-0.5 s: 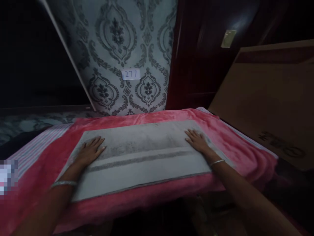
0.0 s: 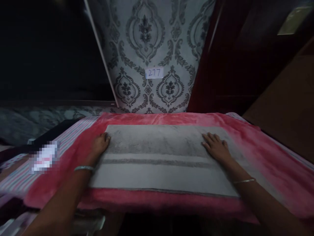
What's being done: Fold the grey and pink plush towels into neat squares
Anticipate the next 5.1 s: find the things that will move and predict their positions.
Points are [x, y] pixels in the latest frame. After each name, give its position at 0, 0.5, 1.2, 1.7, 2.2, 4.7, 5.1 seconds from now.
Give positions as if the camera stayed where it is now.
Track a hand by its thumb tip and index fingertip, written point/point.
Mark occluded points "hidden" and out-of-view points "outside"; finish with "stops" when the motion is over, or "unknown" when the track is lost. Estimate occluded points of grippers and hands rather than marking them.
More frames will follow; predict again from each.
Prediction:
grey plush towel: [159, 154] [159, 163] [189, 161] [192, 161] [192, 161] [192, 158] [192, 156]
left hand: [109, 137]/[107, 135] [101, 150]/[101, 147] [155, 145]/[156, 139] [141, 148]/[139, 144] [143, 151]/[140, 153] [147, 133]/[146, 133] [146, 139]/[143, 134]
right hand: [206, 142]/[205, 136] [201, 142]/[200, 136] [160, 145]/[155, 146] [176, 148]/[171, 140] [175, 148]/[173, 141] [181, 147]/[180, 140] [183, 149]/[185, 139]

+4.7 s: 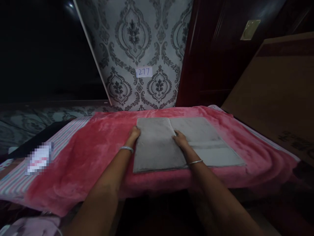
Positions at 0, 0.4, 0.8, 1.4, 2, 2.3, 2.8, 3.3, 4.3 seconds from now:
left hand: [141, 127]/[140, 128] [140, 133]/[137, 129] [141, 136]/[136, 130] [139, 128]/[136, 123] [148, 127]/[145, 121] [155, 133]/[152, 126] [153, 128]/[149, 122] [154, 132]/[150, 125] [159, 156]/[161, 145]
right hand: [172, 136]/[170, 131] [173, 138]/[174, 129] [174, 140]/[176, 130] [170, 126]/[170, 121] [160, 123]/[159, 116] [157, 125]/[158, 120] [157, 125]/[159, 120] [158, 125]/[159, 120] [185, 152]/[181, 144]

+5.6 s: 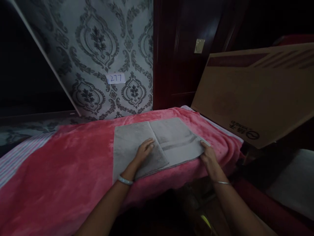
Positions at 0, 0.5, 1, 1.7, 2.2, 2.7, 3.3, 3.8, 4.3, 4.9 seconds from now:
grey plush towel: [157, 144] [145, 148] [143, 147] [142, 147] stops
left hand: [152, 145]/[154, 142] [128, 134]/[139, 133] [141, 131]/[140, 124] [135, 134]/[135, 128] [133, 133]/[134, 127] unknown
right hand: [199, 141]/[200, 141] [154, 157]/[143, 151] [154, 162]/[141, 154] [141, 167]/[131, 161] [138, 168]/[128, 162] [136, 171]/[128, 165] [141, 160]/[137, 152] [147, 153]/[148, 142] [141, 163]/[137, 151] [154, 168]/[148, 157]

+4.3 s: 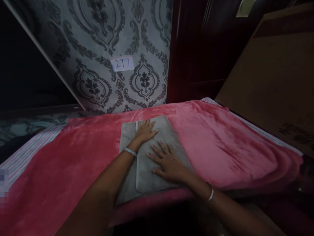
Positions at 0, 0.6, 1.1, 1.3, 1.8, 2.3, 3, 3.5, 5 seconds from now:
left hand: [158, 131]/[155, 122] [151, 160]/[152, 145] [145, 197]/[152, 178] [146, 194]/[153, 178] [146, 201]/[153, 185] [145, 199]/[153, 186] [141, 205]/[150, 197] [153, 139]/[152, 129] [166, 125]/[164, 119]
right hand: [151, 173]/[146, 155] [166, 180]/[159, 164] [173, 185]/[166, 171] [158, 173]/[152, 161] [142, 147]/[140, 135] [133, 130]/[133, 124] [141, 172]/[137, 157] [142, 186]/[135, 168] [159, 180]/[151, 162]

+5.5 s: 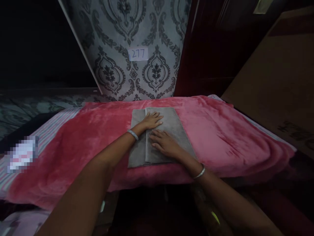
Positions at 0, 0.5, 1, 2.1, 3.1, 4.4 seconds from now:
left hand: [162, 123]/[163, 117] [157, 115]/[154, 109] [155, 112]/[152, 106] unknown
right hand: [153, 146]/[149, 138] [147, 154]/[143, 141] [148, 153]/[144, 143] [138, 159]/[132, 147] [171, 158]/[166, 148] [192, 142]/[188, 136]

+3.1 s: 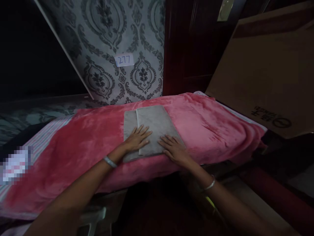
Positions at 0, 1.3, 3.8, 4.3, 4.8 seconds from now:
grey plush towel: [150, 130] [149, 131] [138, 134] [133, 122] [137, 135]
left hand: [148, 141]/[151, 132] [151, 151]/[155, 142] [115, 129]/[112, 132] unknown
right hand: [162, 150]/[157, 142] [178, 133]/[174, 128] unknown

